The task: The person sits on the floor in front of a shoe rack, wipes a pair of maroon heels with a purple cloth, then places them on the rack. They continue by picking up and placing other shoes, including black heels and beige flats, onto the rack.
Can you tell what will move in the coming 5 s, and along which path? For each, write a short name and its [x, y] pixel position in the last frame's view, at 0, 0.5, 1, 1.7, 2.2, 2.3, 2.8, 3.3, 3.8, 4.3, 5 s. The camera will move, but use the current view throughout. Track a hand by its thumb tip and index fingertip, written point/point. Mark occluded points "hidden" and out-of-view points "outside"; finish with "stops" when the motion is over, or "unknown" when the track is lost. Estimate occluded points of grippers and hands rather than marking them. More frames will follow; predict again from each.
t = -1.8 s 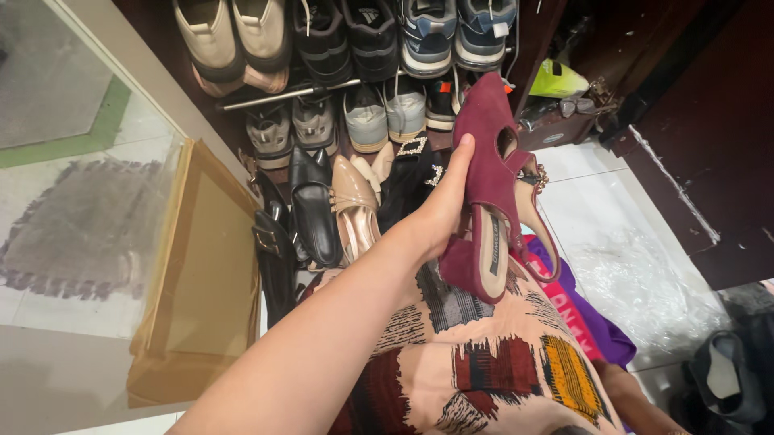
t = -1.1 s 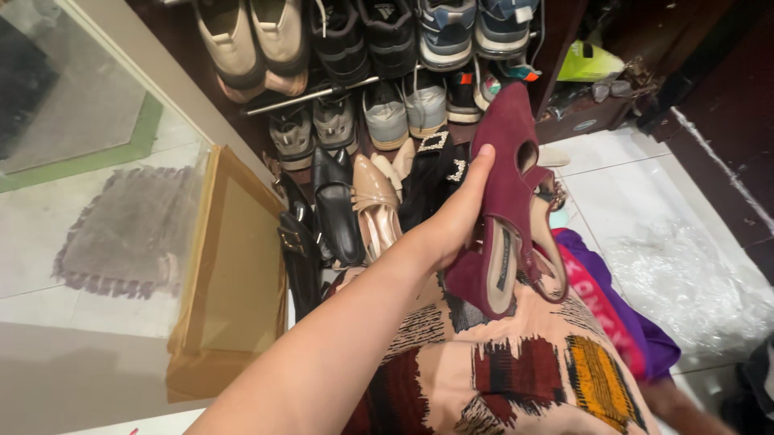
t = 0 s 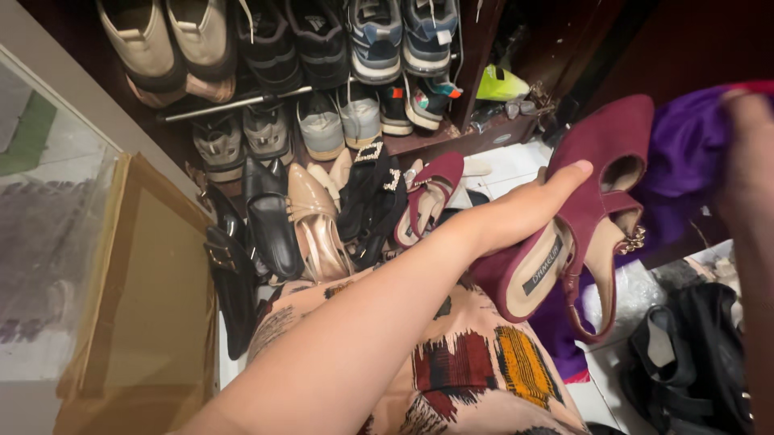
maroon slingback heel: [580, 211] [617, 211] [621, 174] [611, 183] [556, 152] [545, 147] [575, 129] [594, 126] [566, 181] [551, 200] [570, 185]
purple cloth with red trim: [677, 169] [719, 204] [684, 187] [619, 250] [661, 254] [671, 251] [588, 250] [577, 255] [580, 267] [610, 244] [566, 312]
left hand: [586, 165]/[560, 177] [646, 153]/[626, 190] [618, 112]/[578, 117] [610, 156]/[555, 129] [545, 108]/[501, 107] [525, 98]/[495, 107] [538, 94]/[576, 129] [548, 90]/[577, 110] [541, 134]/[550, 153] [510, 152]/[550, 178] [555, 136]/[540, 150]
right hand: [708, 96]/[695, 105] outside/[753, 124] [716, 121]/[714, 114] [635, 172]/[628, 174] [695, 175]/[680, 179] [716, 162]/[701, 168] [586, 180]/[570, 170] [586, 184]/[580, 174] [578, 187]/[588, 187] [623, 190]/[622, 169] [593, 114]/[538, 147]

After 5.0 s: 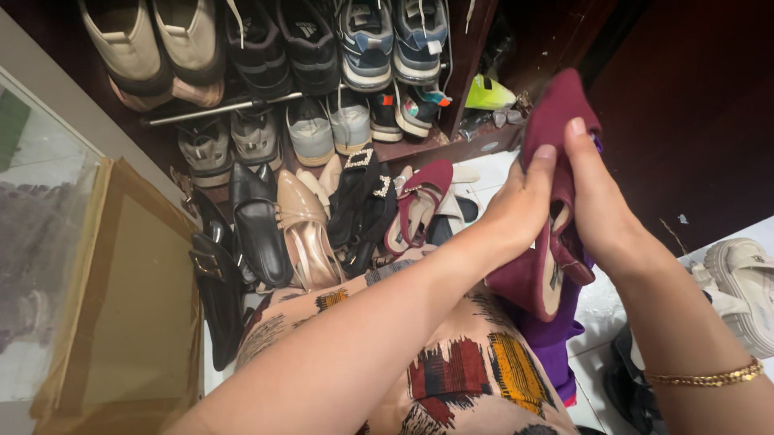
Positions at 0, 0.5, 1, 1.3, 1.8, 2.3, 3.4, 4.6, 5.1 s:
maroon slingback heel: [556, 193] [563, 182] [566, 162] [556, 121] [598, 100] [590, 119] [486, 234] [467, 243] [459, 248]
purple cloth with red trim: [556, 320] [537, 303] [496, 278] [487, 239] [500, 246] [565, 251] [507, 353] stops
left hand: [543, 146]/[527, 158] [550, 131]/[527, 135] [549, 115]/[515, 121] [531, 78]/[495, 79] [590, 79]/[546, 9] [570, 99]/[523, 63] [487, 190]/[499, 218] [393, 298]/[382, 277] [390, 303]/[385, 297]
right hand: [579, 126]/[526, 156] [581, 107]/[556, 125] [574, 89]/[528, 110] [562, 120]/[544, 133] [543, 169]/[507, 210] [693, 142]/[656, 199] [559, 181]/[563, 161] [539, 176]/[525, 199] [523, 173]/[506, 184]

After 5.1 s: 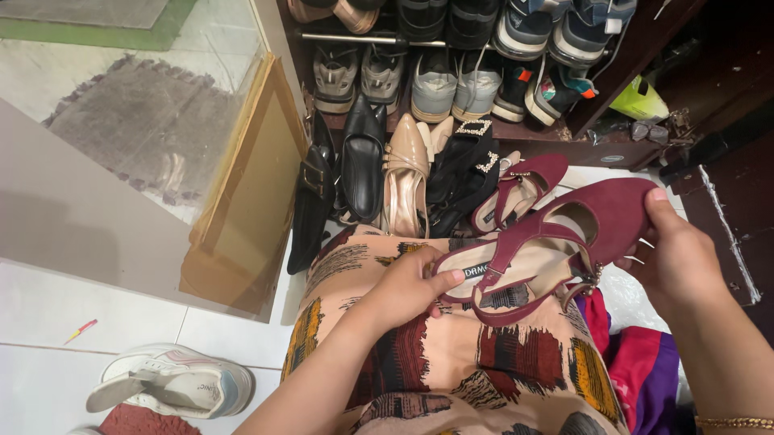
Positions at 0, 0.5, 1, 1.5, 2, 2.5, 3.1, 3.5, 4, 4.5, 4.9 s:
maroon slingback heel: [550, 248] [541, 238] [538, 231] [504, 192] [471, 158] [464, 161] [522, 188] [587, 216] [557, 212] stops
left hand: [462, 274]/[454, 268] [450, 246]/[454, 258] [449, 239]/[463, 252] [445, 244]/[451, 238] [440, 241]/[438, 224] [442, 242]/[440, 228] [499, 253]/[493, 230] [479, 250]/[477, 228] [413, 233]/[422, 220] [395, 232]/[386, 214] [391, 221]/[398, 244]
right hand: [657, 194]/[627, 201] [648, 192]/[620, 204] [646, 189]/[615, 194] [567, 201]/[541, 201] [486, 224]/[485, 209] [485, 223]/[481, 209] [525, 234]/[516, 238] [576, 239]/[575, 244] [551, 243]/[545, 244] [532, 262]/[545, 275] [487, 263]/[505, 245]

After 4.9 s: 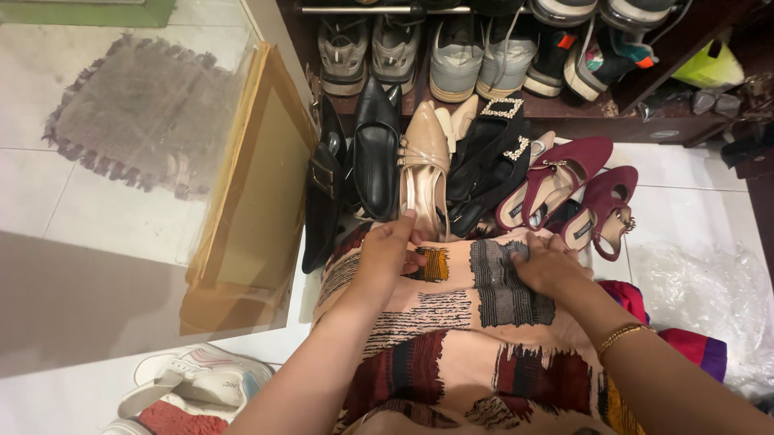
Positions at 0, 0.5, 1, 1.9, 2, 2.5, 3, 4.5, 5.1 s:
beige pointed slingback shoe: [423, 167] [423, 167] [423, 167] [427, 122] [431, 118] [441, 184] [406, 183] [366, 167] [366, 167]
left hand: [408, 214]/[417, 237] [373, 243]/[369, 227] [379, 251]/[379, 233] [389, 211]/[392, 204] [379, 194]/[394, 196] [407, 231]/[420, 233] [391, 229]/[400, 228] [428, 215]/[410, 152] [444, 207]/[442, 196]
right hand: [512, 253]/[532, 231] [516, 250]/[527, 226] [511, 248]/[521, 231] [444, 145]/[433, 153] [447, 146]/[433, 153] [468, 204]/[451, 212] [557, 204]/[548, 207] [475, 212]/[479, 225] [466, 232]/[469, 235]

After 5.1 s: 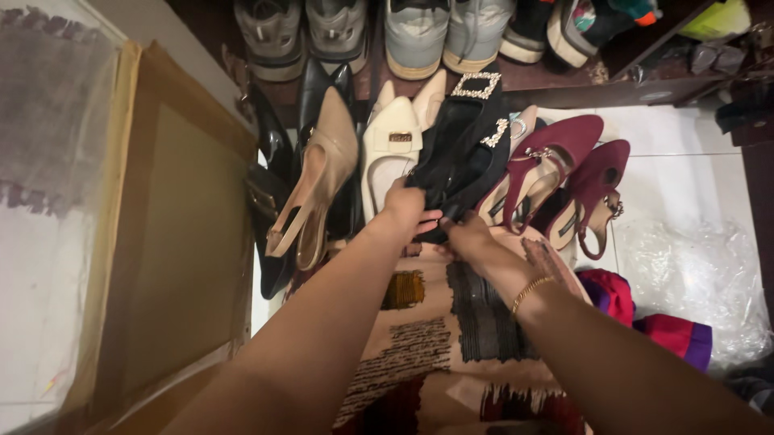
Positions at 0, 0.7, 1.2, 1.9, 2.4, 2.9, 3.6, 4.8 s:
black heel with rhinestone buckle: [453, 139] outside hidden hidden hidden hidden hidden hidden
black heel with rhinestone buckle: [476, 169] outside hidden hidden hidden hidden hidden hidden
left hand: [418, 192]/[414, 178] [521, 89]/outside unknown
right hand: [443, 216]/[447, 218] [604, 133]/[592, 123] unknown

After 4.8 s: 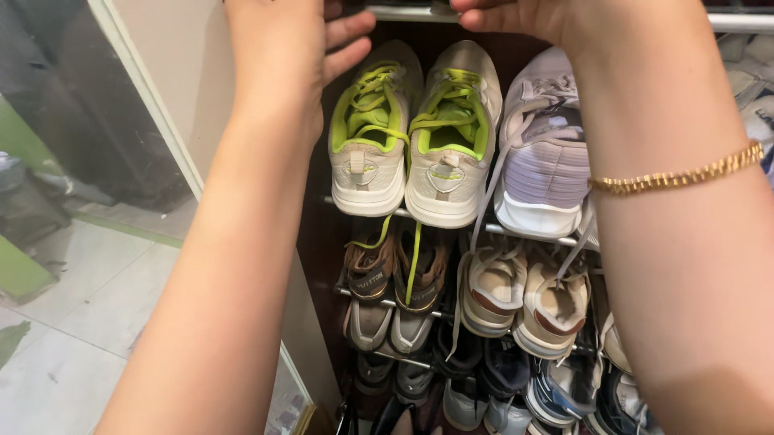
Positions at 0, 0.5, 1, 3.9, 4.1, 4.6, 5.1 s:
left hand: outside outside/[323, 2] outside [455, 315]/[452, 290] outside/[412, 414] outside outside

